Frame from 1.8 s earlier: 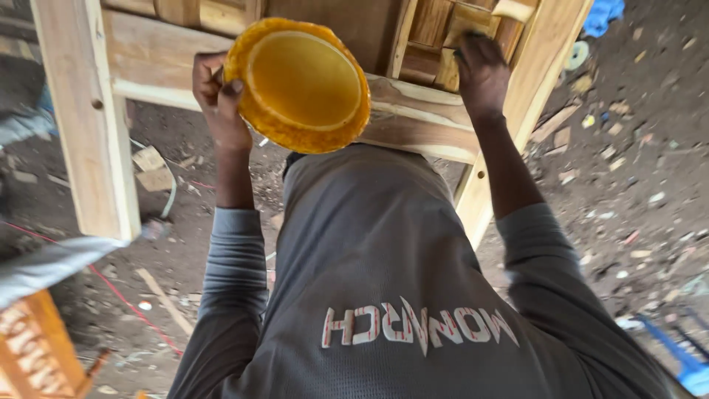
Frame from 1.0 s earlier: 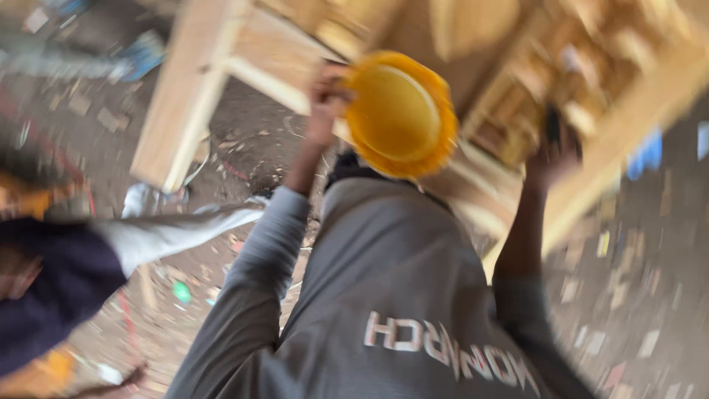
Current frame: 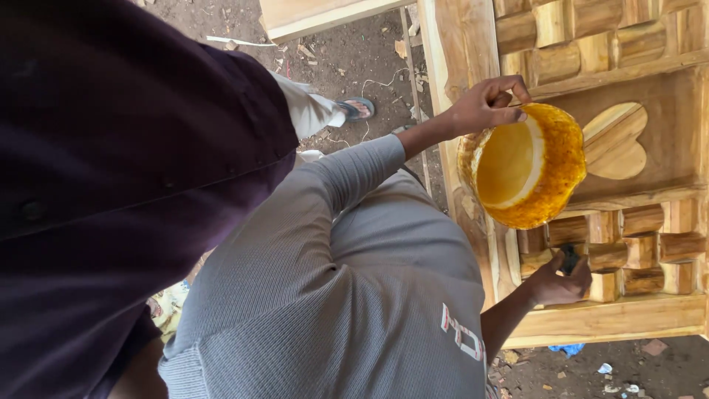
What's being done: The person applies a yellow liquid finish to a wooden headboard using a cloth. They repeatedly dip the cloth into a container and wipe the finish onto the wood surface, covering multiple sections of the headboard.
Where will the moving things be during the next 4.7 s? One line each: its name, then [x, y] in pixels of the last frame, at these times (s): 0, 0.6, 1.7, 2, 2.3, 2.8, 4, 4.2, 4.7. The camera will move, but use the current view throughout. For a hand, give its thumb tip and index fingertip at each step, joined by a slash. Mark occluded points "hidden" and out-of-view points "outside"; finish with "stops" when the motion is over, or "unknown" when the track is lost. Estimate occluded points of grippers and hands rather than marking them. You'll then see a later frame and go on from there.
yellow-stained plastic container: [523, 166] [516, 148] [504, 121] [529, 106] [532, 107] [539, 109] [531, 94] [529, 94] [531, 100]
small dark cloth: [568, 260] [556, 231] [594, 205] [568, 187] [554, 176] [553, 144] [551, 184] [551, 189] [543, 206]
left hand: [519, 118]/[520, 107] [512, 100]/[513, 88] [478, 60]/[485, 49] [527, 56]/[535, 27] [528, 61]/[535, 32] [535, 60]/[538, 28] [522, 53]/[532, 19] [519, 56]/[526, 19] [528, 61]/[535, 19]
right hand: [559, 255]/[582, 260] [555, 239]/[576, 233] [592, 219]/[603, 205] [564, 201]/[581, 192] [561, 182]/[571, 176] [558, 147]/[570, 143] [553, 203]/[561, 188] [557, 199]/[563, 194] [540, 219]/[558, 210]

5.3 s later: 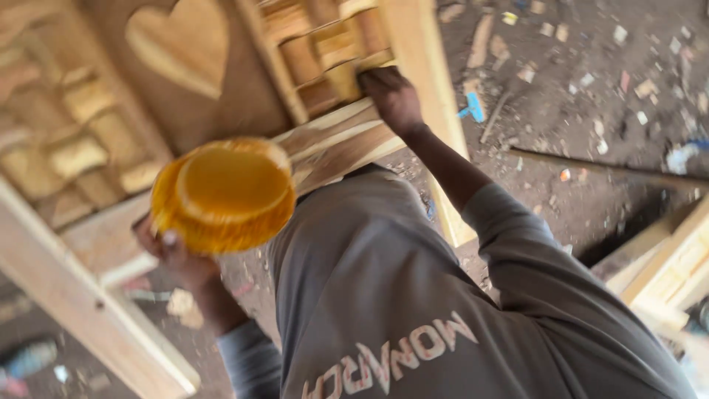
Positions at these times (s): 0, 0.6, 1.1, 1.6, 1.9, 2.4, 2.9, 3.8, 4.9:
yellow-stained plastic container: [224, 194] [249, 220] [279, 137] [322, 17] [341, 22] outside [317, 2] [365, 9] [271, 10]
small dark cloth: [373, 78] [392, 92] outside outside outside outside outside outside outside
left hand: [173, 229]/[161, 215] [216, 266]/[187, 256] [244, 165]/[211, 152] [280, 30]/[238, 7] [302, 40]/[263, 19] outside [277, 28]/[230, 6] [328, 33]/[286, 10] [231, 26]/[183, 9]
right hand: [374, 93]/[365, 83] [385, 102]/[381, 75] outside [678, 78]/[693, 16] [626, 95]/[572, 54] [535, 144]/[518, 116] [567, 179]/[590, 152] [573, 153]/[558, 122] outside

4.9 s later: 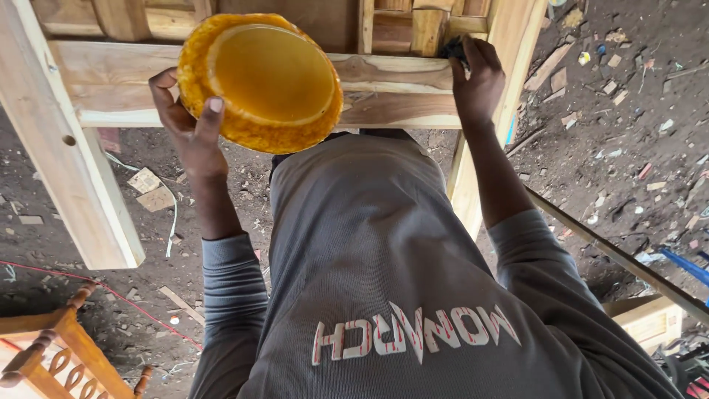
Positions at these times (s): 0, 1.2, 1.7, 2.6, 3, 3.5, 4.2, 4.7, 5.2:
yellow-stained plastic container: [260, 83] [265, 80] [273, 84] [283, 93] [284, 90] [291, 84] [337, 79] [320, 80] [320, 87]
small dark cloth: [454, 50] [472, 26] [431, 59] [434, 65] [434, 58] [408, 53] [415, 51] [349, 62] [319, 81]
left hand: [220, 96]/[181, 69] [221, 95]/[186, 68] [230, 100]/[195, 71] [238, 103]/[205, 74] [241, 103]/[208, 75] [250, 94]/[213, 64] [309, 100]/[271, 57] [269, 89]/[255, 63] [274, 91]/[255, 65]
right hand: [455, 57]/[465, 38] [491, 24]/[484, 16] [445, 59]/[442, 47] [440, 66]/[432, 53] [425, 70]/[441, 44] [417, 59]/[422, 47] [416, 64]/[421, 39] [359, 81]/[354, 46] [326, 72]/[321, 73]

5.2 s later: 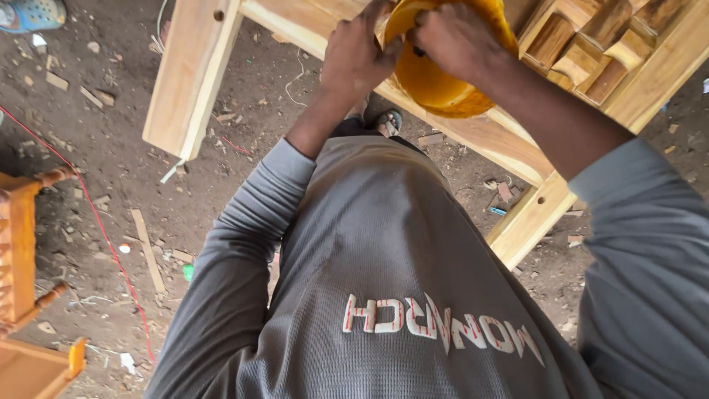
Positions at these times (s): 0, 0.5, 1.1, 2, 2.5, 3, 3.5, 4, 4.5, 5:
yellow-stained plastic container: [449, 55] [448, 50] [550, 103] [441, 53] [390, 77] [401, 88] [428, 103] [423, 104] [431, 94] [429, 83]
small dark cloth: [420, 47] [419, 40] [571, 103] hidden hidden hidden outside outside outside outside
left hand: [396, 38]/[391, 1] [396, 20]/[390, 14] [505, 87]/[509, 34] [377, 94]/[362, 47] [338, 127]/[309, 86] [348, 120]/[313, 73] [375, 124]/[343, 85] [370, 124]/[347, 92] [384, 107]/[353, 87] [394, 112]/[343, 75]
right hand: [427, 41]/[418, 39] [420, 38]/[415, 26] [566, 110]/[587, 93] unknown

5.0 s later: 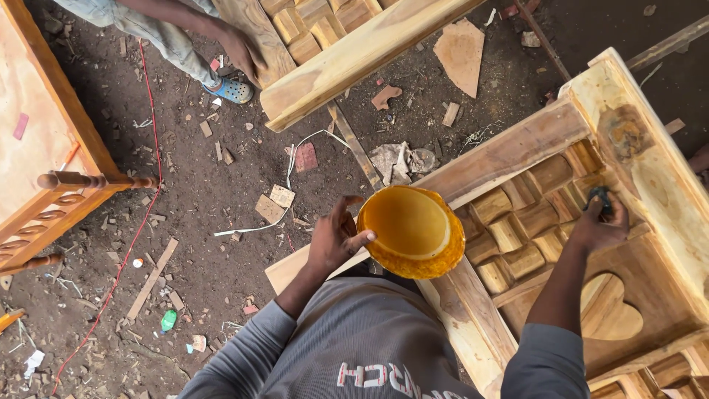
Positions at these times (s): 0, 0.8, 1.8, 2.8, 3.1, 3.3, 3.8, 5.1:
yellow-stained plastic container: [410, 232] [405, 229] [405, 229] [407, 211] [403, 210] [406, 211] [399, 212] [379, 225]
small dark cloth: [598, 201] [599, 202] [607, 207] [593, 174] [589, 164] [587, 158] [597, 175] [573, 192]
left hand: [377, 239]/[360, 202] [463, 361]/[602, 378] outside [382, 194]/[373, 168] [380, 194]/[371, 171] [381, 193]/[371, 171] [378, 191]/[367, 170] [371, 199]/[354, 175]
right hand: [599, 196]/[610, 191] [601, 195]/[612, 193] [611, 197]/[622, 194] [567, 173]/[571, 168] [587, 154]/[606, 155] [588, 158]/[601, 155] [595, 185]/[603, 176] [543, 174]/[550, 165]

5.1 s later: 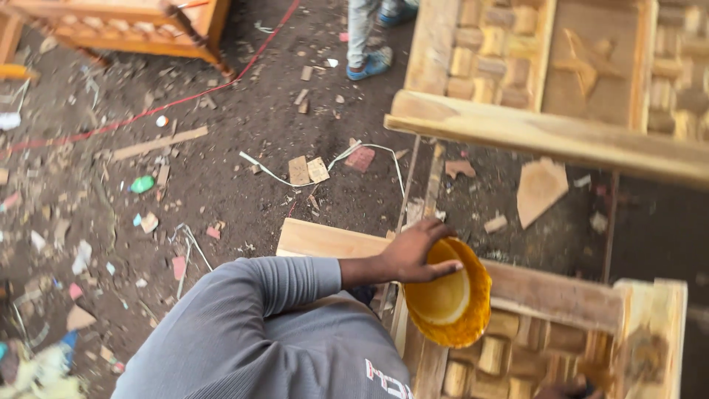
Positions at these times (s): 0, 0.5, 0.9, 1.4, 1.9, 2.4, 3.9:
yellow-stained plastic container: [445, 290] [437, 303] [433, 296] [422, 283] [420, 281] [421, 278] [441, 273]
small dark cloth: [580, 388] [559, 386] [544, 385] [480, 385] [475, 369] [476, 354] [513, 371]
left hand: [457, 267]/[453, 236] [453, 280]/[448, 244] [453, 279]/[451, 242] [441, 271]/[445, 231] [442, 271]/[444, 231] [440, 267]/[444, 231] [451, 248]/[449, 217]
right hand: [567, 354]/[578, 352] [571, 339]/[567, 329] [571, 373]/[556, 349] [511, 391]/[502, 378] [496, 370]/[490, 363] [498, 358]/[486, 345] [529, 374]/[526, 366]

